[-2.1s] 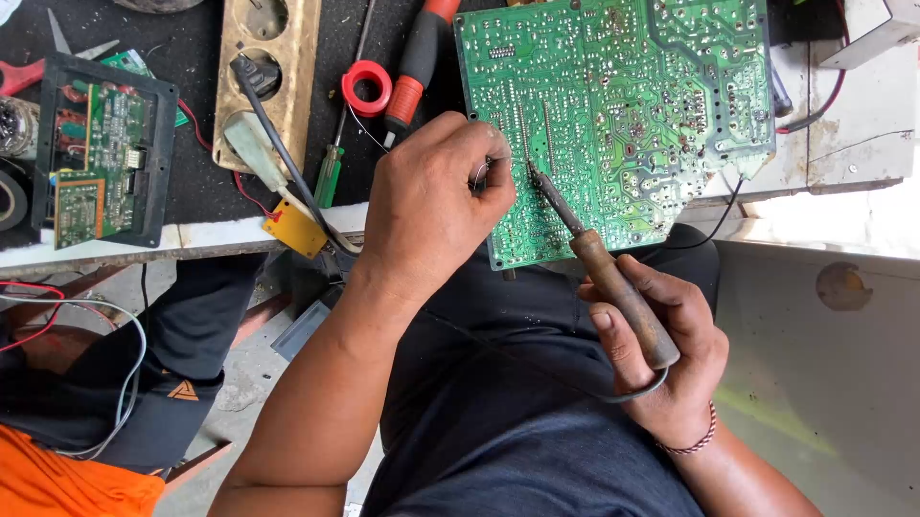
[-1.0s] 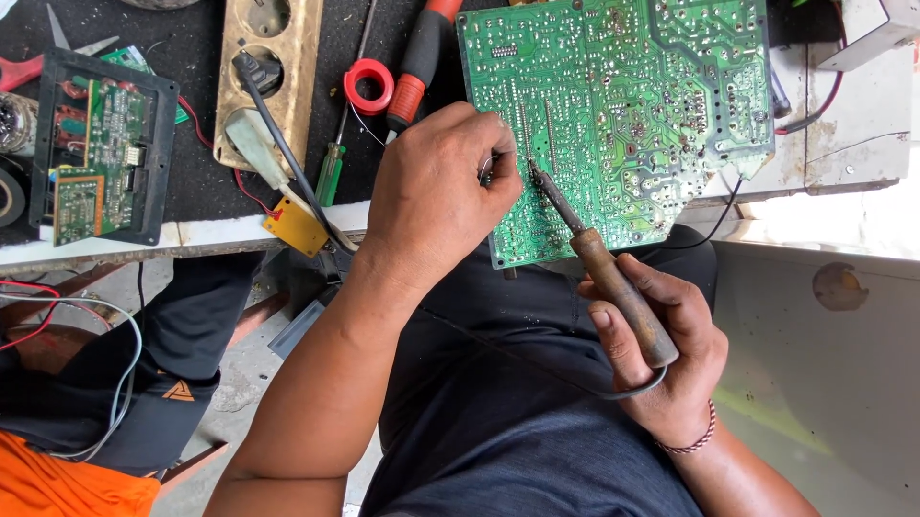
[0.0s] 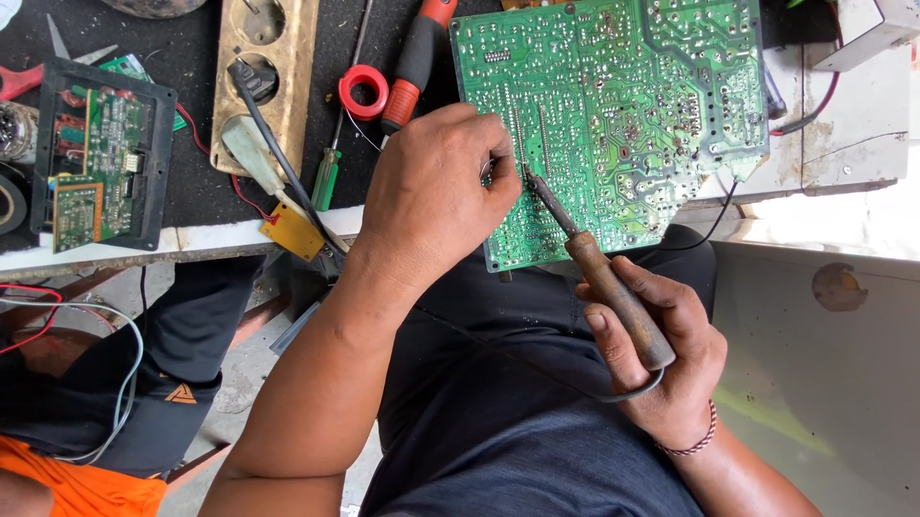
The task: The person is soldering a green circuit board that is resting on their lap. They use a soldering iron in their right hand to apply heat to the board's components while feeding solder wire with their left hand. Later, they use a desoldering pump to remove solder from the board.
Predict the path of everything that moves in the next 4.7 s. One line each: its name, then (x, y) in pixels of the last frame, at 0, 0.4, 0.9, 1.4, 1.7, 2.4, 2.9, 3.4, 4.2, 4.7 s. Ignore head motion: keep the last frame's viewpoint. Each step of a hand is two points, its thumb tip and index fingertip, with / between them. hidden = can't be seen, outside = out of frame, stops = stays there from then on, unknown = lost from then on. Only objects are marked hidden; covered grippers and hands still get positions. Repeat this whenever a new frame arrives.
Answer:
wooden-handled soldering iron: (597, 266) (595, 263) (594, 263) (594, 259) (592, 262) (590, 262) (590, 266) (605, 261) (614, 255) (604, 258)
thin solder wire: (515, 161) (514, 158) (514, 156) (515, 154) (515, 156) (518, 152) (519, 156) (474, 141) (476, 143) (496, 146)
left hand: (496, 162)/(491, 174) (495, 157)/(492, 170) (495, 157)/(489, 171) (497, 155)/(491, 168) (496, 154)/(493, 172) (507, 142)/(495, 162) (497, 148)/(495, 175) (467, 144)/(472, 129) (463, 148)/(472, 130) (489, 147)/(495, 143)
right hand: (594, 317)/(625, 270) (595, 312)/(623, 266) (592, 311)/(621, 263) (591, 308)/(620, 260) (590, 311)/(620, 264) (585, 312)/(618, 266) (586, 314)/(615, 265) (601, 312)/(633, 266) (610, 304)/(645, 258) (602, 305)/(631, 260)

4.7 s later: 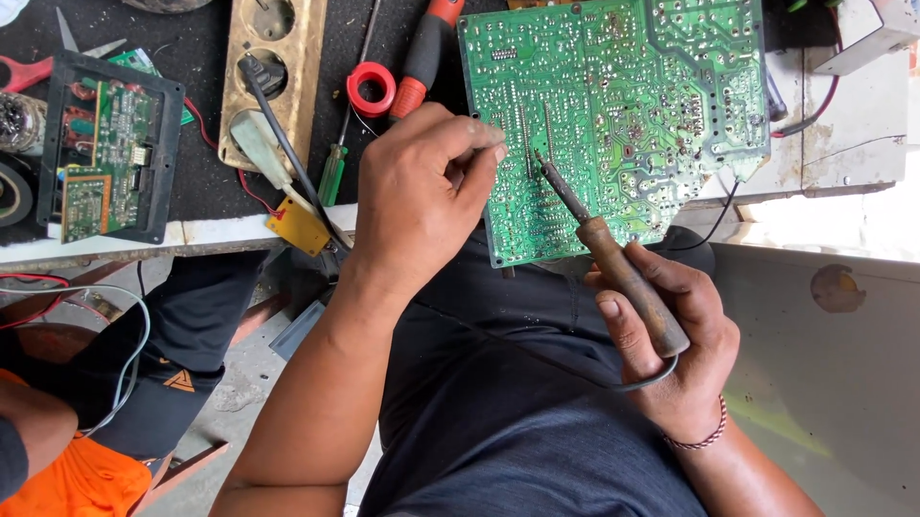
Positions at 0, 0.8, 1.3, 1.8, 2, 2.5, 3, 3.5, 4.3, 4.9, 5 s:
left hand: (496, 143)/(502, 139) (475, 135)/(478, 137) (495, 140)/(496, 129) (494, 142)/(498, 136) (497, 142)/(498, 134) (495, 138)/(499, 140) stops

